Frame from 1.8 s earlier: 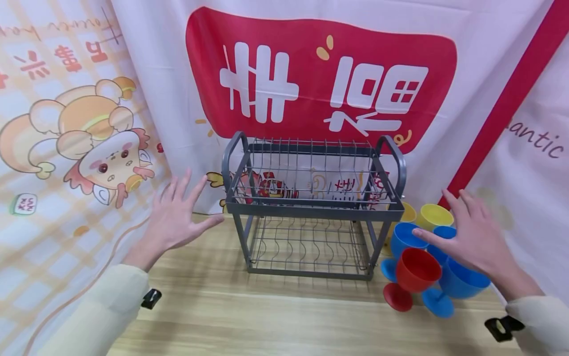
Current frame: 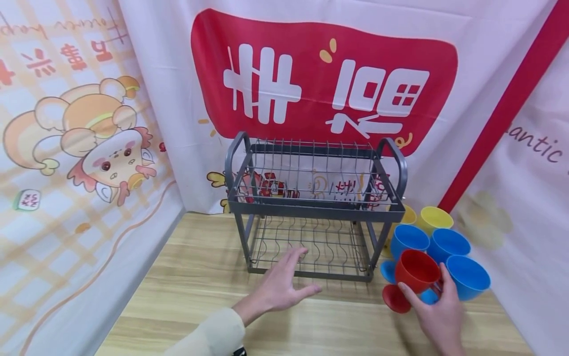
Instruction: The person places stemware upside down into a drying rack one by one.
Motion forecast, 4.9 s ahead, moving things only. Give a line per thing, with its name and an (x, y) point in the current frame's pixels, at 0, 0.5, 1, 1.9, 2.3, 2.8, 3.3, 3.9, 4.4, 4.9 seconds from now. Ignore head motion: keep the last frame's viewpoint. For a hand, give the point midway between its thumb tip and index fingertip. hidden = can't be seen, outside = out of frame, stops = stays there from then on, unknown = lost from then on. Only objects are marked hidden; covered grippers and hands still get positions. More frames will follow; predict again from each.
red plastic goblet: (412, 277) (410, 277) (411, 277) (383, 275) (358, 269) (341, 262) (326, 266) (317, 267) (312, 251) (312, 257)
left hand: (311, 265) (338, 273) (353, 283) (345, 268) (326, 262) (319, 261) (314, 264) (302, 265) (291, 253) (301, 263)
right hand: (419, 272) (409, 274) (405, 275) (378, 272) (353, 270) (335, 264) (321, 268) (310, 268) (315, 267) (316, 264)

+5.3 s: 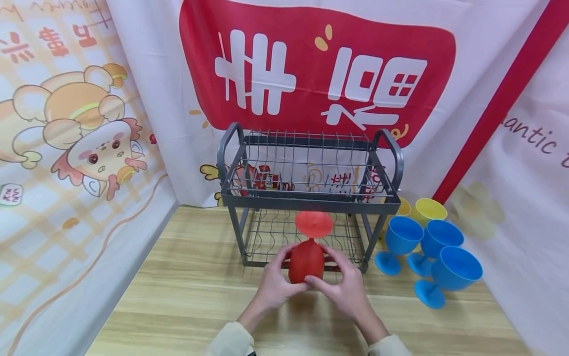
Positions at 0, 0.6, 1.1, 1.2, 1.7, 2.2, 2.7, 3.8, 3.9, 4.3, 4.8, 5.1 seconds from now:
red plastic goblet: (309, 254) (310, 259) (325, 260) (327, 260) (331, 262) (343, 266) (384, 268) (450, 152) (440, 144) (393, 121) (358, 126) (355, 134)
left hand: (303, 260) (305, 266) (254, 234) (232, 221) (223, 164) stops
right hand: (308, 258) (306, 263) (320, 261) (322, 261) (326, 263) (339, 267) (379, 267) (434, 161) (427, 152) (383, 127) (351, 135) (348, 143)

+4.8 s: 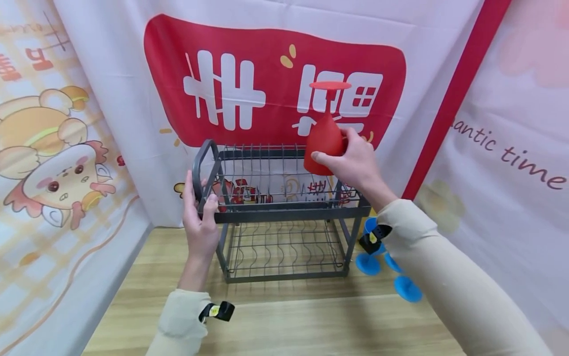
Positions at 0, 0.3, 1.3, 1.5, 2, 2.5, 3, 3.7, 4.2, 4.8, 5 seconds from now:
red plastic goblet: (325, 135) (324, 143) (322, 154) stops
blue plastic goblet: (410, 287) (410, 287) (410, 287) (410, 287) (410, 287) (410, 287) (410, 287) (410, 287) (410, 287) (407, 266) (408, 266)
right hand: (320, 144) (318, 152) (318, 162) (320, 161) (326, 149) (364, 155) (405, 192) (435, 235) (433, 250) (426, 264) (423, 264)

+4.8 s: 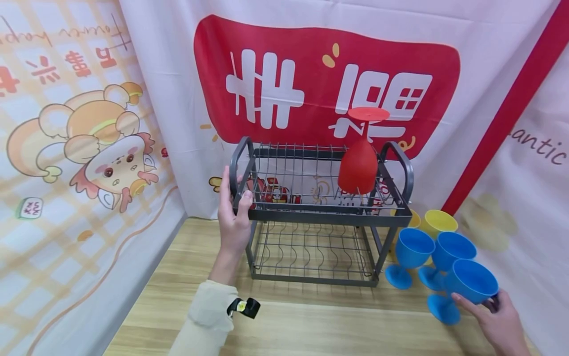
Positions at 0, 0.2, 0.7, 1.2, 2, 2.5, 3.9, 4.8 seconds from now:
blue plastic goblet: (465, 286) (466, 286) (467, 286) (453, 282) (427, 274) (402, 274) (350, 277) (341, 277)
left hand: (234, 178) (234, 179) (235, 179) (235, 179) (235, 179) (235, 178) (234, 178) (242, 230)

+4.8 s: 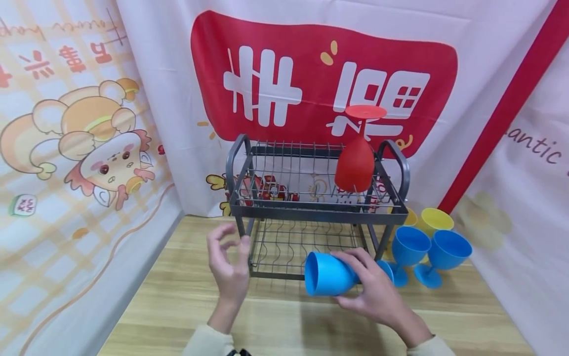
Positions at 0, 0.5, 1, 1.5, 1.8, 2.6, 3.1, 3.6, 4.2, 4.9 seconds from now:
blue plastic goblet: (338, 275) (334, 272) (333, 273) (328, 266) (327, 260) (334, 271) (326, 277) (330, 277) (341, 277) (343, 279)
left hand: (239, 228) (306, 264) (316, 269) (311, 265) (304, 260) (313, 276) (321, 283) (316, 281) (226, 218) (232, 172)

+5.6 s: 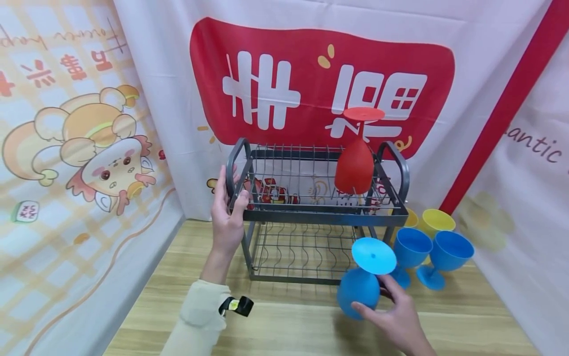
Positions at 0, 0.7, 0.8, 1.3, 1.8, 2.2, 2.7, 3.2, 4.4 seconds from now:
blue plastic goblet: (362, 286) (439, 252) (449, 244) (450, 194) (400, 161) (350, 148) (312, 141) (307, 155) (309, 158)
right hand: (356, 278) (434, 248) (440, 239) (444, 194) (395, 161) (344, 149) (306, 143) (302, 157) (309, 153)

